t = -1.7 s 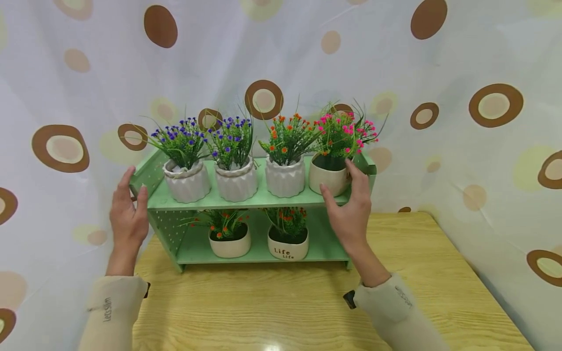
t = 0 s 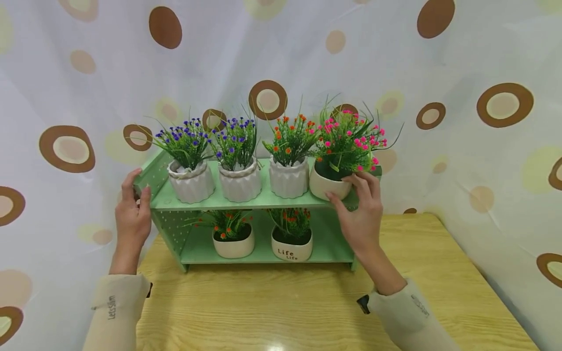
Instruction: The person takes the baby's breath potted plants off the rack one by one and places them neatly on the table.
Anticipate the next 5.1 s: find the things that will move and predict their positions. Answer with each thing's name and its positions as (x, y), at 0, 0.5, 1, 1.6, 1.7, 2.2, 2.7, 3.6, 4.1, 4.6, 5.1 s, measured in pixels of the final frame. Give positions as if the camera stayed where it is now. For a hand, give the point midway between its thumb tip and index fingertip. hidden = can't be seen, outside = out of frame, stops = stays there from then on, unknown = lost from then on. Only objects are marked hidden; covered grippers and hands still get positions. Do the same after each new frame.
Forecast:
pink flowers in cream pot: (339, 161) (342, 171) (349, 188) (353, 214) (353, 219) (354, 240) (349, 252) (389, 258) (408, 239) (404, 229) (399, 227)
right hand: (339, 187) (344, 200) (352, 222) (358, 247) (358, 251) (360, 267) (356, 278) (393, 278) (408, 264) (404, 253) (399, 250)

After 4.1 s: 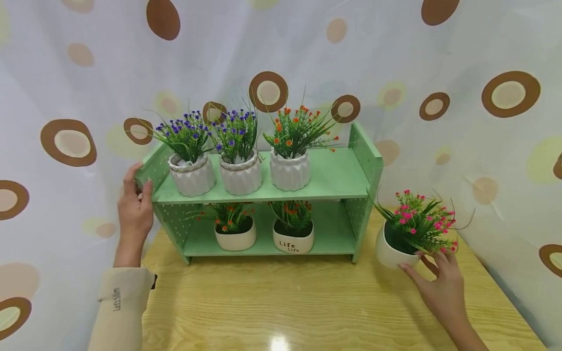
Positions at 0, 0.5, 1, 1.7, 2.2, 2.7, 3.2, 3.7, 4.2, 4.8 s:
pink flowers in cream pot: (409, 232) (401, 222) (398, 219) (388, 226) (383, 229) (385, 224) stops
right hand: (410, 256) (406, 246) (401, 242) (391, 243) (387, 244) (390, 243) (383, 222) (317, 171) (301, 161) (305, 162)

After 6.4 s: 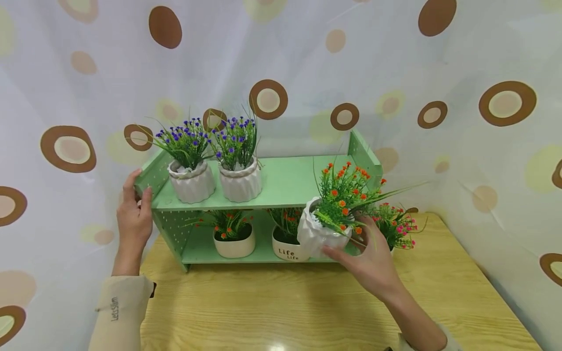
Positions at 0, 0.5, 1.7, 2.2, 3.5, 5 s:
orange flowers in white ribbed pot: (334, 212) (348, 243) (394, 262) (427, 260) (436, 244) (425, 239)
right hand: (344, 225) (352, 250) (398, 267) (425, 265) (434, 249) (427, 244)

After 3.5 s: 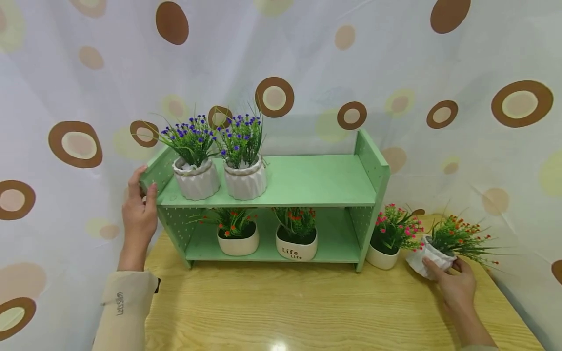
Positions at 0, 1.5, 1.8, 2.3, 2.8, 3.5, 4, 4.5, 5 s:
orange flowers in white ribbed pot: (443, 248) (433, 242) stops
purple flowers in white ribbed pot: (243, 158) (243, 158) (243, 158) (243, 158) (243, 158) (243, 158) (244, 158) (249, 159) (261, 160)
right hand: (441, 252) (434, 247) (436, 249) (438, 248) (352, 203) (258, 162) (254, 166) (259, 168) (272, 169)

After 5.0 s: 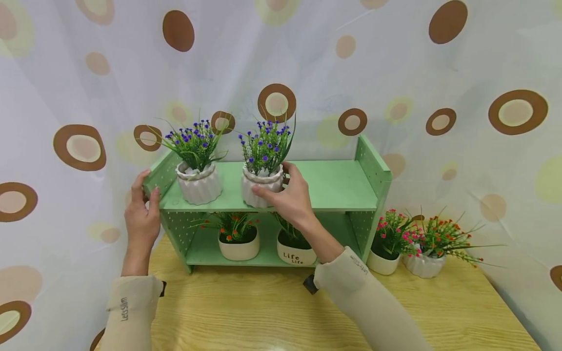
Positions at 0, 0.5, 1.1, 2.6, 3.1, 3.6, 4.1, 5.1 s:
purple flowers in white ribbed pot: (263, 165) (287, 174) (327, 199) (415, 278) (412, 281) (407, 283) (405, 289) (407, 289)
right hand: (274, 173) (295, 183) (331, 207) (415, 277) (413, 280) (408, 283) (406, 290) (430, 271)

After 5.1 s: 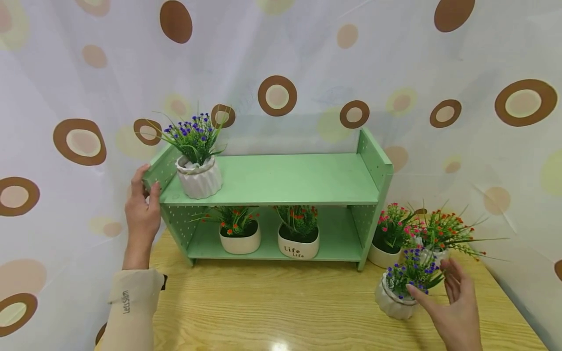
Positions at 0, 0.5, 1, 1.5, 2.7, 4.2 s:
purple flowers in white ribbed pot: (197, 156) (197, 156) (197, 156) (196, 157) (234, 163) (328, 202)
right hand: (431, 265) (371, 218) (250, 173) (211, 170) (245, 178) (334, 216)

